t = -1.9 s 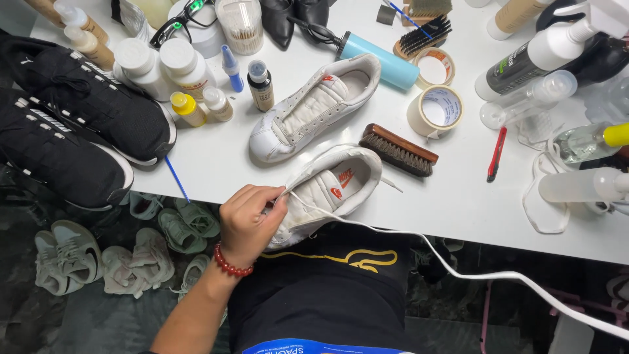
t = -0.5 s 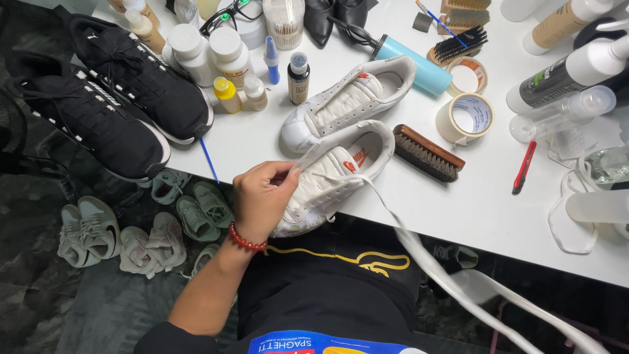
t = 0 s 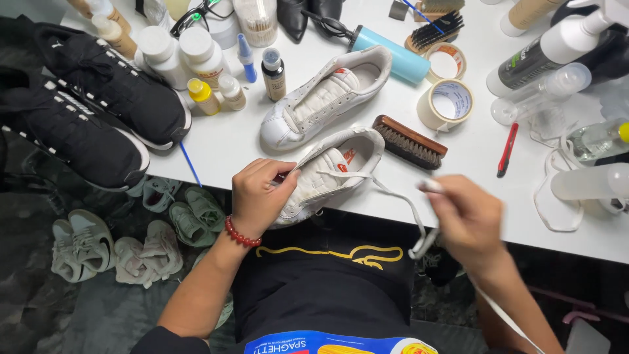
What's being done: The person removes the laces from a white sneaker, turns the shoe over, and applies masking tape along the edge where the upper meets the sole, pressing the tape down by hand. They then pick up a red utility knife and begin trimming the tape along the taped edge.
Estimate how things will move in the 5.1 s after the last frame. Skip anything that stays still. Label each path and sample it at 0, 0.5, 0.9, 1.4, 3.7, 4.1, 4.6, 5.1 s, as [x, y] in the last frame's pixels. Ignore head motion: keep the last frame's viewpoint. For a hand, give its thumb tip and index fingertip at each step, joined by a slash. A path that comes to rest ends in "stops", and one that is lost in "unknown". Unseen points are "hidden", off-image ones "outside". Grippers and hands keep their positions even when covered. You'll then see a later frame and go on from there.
white sneaker with heavily scuffed toe: [324, 175] [372, 178] stops
white shoelaces: [423, 231] [449, 216] [413, 220] [448, 223] outside outside outside [553, 139]
left hand: [297, 175]/[294, 167] [324, 188]/[324, 168] [436, 280]/[454, 277] [446, 297]/[467, 296] outside outside outside/[628, 112] [494, 173]/[548, 110]
right hand: [459, 190]/[449, 187] [437, 208]/[433, 209] [396, 192]/[404, 209] [484, 180]/[465, 185] outside outside [524, 172]/[575, 111] [566, 102]/[549, 123]

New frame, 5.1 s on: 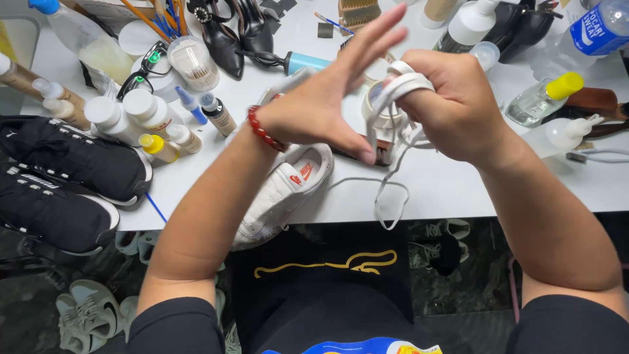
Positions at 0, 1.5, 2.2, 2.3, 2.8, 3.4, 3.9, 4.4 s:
white sneaker with heavily scuffed toe: [285, 194] [285, 194] [285, 194] [285, 194] [285, 194] [264, 192] [252, 199] [266, 195]
white shoelaces: [395, 113] [500, 146] outside outside [560, 193] [533, 172] stops
left hand: [380, 153]/[398, 89] [441, 193]/[452, 164] [380, 253]/[396, 229] [347, 253]/[361, 233] [273, 239]/[278, 229] [258, 245]/[225, 186] [240, 256]/[211, 198] [237, 230]/[183, 194]
right hand: [395, 81]/[394, 100] [543, 114]/[520, 118] outside outside [564, 199]/[569, 181] [378, 179]/[377, 155] [294, 208]/[289, 188] [306, 192]/[315, 189]

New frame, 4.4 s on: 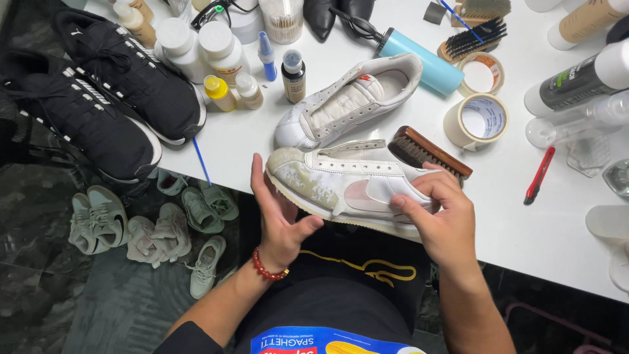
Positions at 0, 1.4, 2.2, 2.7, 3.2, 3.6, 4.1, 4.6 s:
white sneaker with heavily scuffed toe: [349, 190] [251, 206] [277, 185] [263, 164] [249, 165] [249, 155] [253, 166] [253, 166]
white sneaker with pink swoosh: [347, 101] [336, 104] [407, 133] [402, 155] [402, 215] [374, 215] [380, 211] [367, 213]
left hand: [315, 218]/[261, 153] [201, 206]/[157, 157] [233, 163]/[214, 127] [234, 116]/[247, 99] [242, 111]/[251, 107] [246, 123]/[239, 102] [375, 221]/[390, 182] [353, 190]/[363, 170]
right hand: [391, 203]/[401, 203] [369, 124]/[367, 80] [473, 139]/[477, 119] [480, 170]/[474, 158] [459, 241]/[471, 228] [412, 245]/[413, 247] [373, 265]/[368, 265] [371, 260]/[407, 243]

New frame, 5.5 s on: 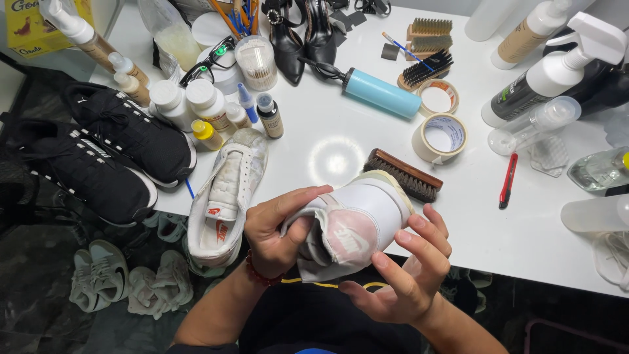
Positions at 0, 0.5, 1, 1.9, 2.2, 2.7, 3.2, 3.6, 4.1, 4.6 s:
white sneaker with pink swoosh: [349, 224] [346, 224] [339, 219] [332, 220] [327, 217] [321, 222] [323, 227] [343, 229] [344, 253] [335, 247]
left hand: [307, 211]/[319, 187] [325, 248]/[320, 226] [345, 257]/[347, 237] [359, 257]/[364, 228] [348, 238]/[353, 212] [358, 248]/[361, 219] [359, 238]/[359, 212] [360, 241]/[354, 220] [322, 256]/[332, 224] [318, 247]/[322, 226]
right hand: [340, 287]/[374, 256] [364, 272]/[403, 254] [384, 252]/[406, 256] [385, 242]/[389, 245] [385, 259]/[391, 246] [390, 235]/[399, 208] [386, 224]/[392, 214] [399, 234]/[411, 232] [415, 248]/[430, 247] [413, 208]/[418, 204]

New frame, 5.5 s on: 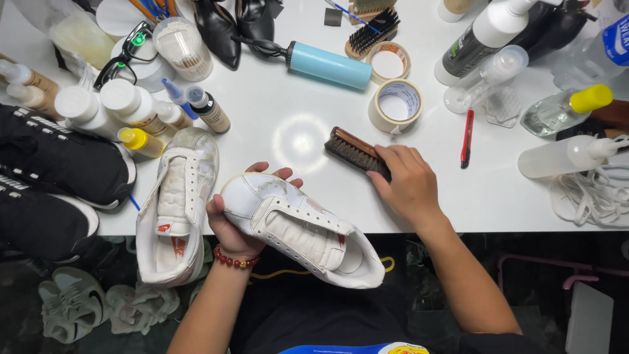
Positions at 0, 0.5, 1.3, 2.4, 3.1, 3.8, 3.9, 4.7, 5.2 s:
white sneaker with pink swoosh: [300, 228] [322, 201] [309, 195] [316, 190] [318, 187] [318, 183] [318, 184] stops
brown wooden shoe brush: [359, 154] [440, 129] [381, 102] stops
light blue hand pump: [327, 65] [327, 65] [330, 0] outside stops
narrow masking tape roll: [387, 63] [387, 63] hidden [366, 71] [334, 97] [328, 107] [327, 108] [327, 108] [318, 133]
left hand: [212, 202]/[268, 166] [257, 135]/[300, 134] [255, 132]/[274, 129] [270, 124]/[280, 122] [283, 121]/[285, 122] [287, 128]/[285, 115] stops
right hand: [376, 177]/[382, 149] [455, 144]/[457, 143] [324, 34]/outside [359, 96]/[373, 88] [350, 112]/[346, 110] [329, 123]/[333, 120] [329, 123]/[333, 120] [333, 123]/[336, 119] [334, 147]/[333, 139]

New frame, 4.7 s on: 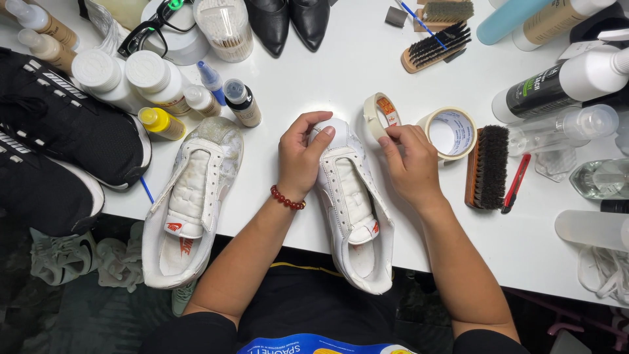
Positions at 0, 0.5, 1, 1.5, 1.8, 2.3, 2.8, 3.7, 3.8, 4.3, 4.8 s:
white sneaker with pink swoosh: [352, 204] [351, 206] [352, 206] [351, 207] [353, 206] [355, 202] [380, 203] [370, 202] [364, 201] [348, 209] [348, 218]
narrow masking tape roll: [381, 119] [372, 154] [368, 160] [367, 159] [376, 150] [391, 133] [404, 126] [382, 151] [380, 152] [378, 160] [376, 187]
left hand: [330, 130]/[330, 118] [330, 134]/[330, 120] [331, 134]/[330, 119] [330, 135]/[329, 120] [331, 133]/[329, 120] [329, 129]/[322, 119] [368, 127]/[345, 120] [346, 127]/[334, 121] [338, 129]/[328, 123] [322, 143]/[326, 132] [345, 183]/[341, 179]
right hand: [383, 137]/[387, 133] [385, 175]/[386, 165] [374, 193]/[372, 178] [373, 191]/[373, 178] [385, 179]/[385, 170] [424, 145]/[410, 143] [438, 130]/[426, 132] [385, 165]/[392, 165] [385, 164]/[392, 165] [380, 169]/[389, 170] [356, 217]/[376, 205]

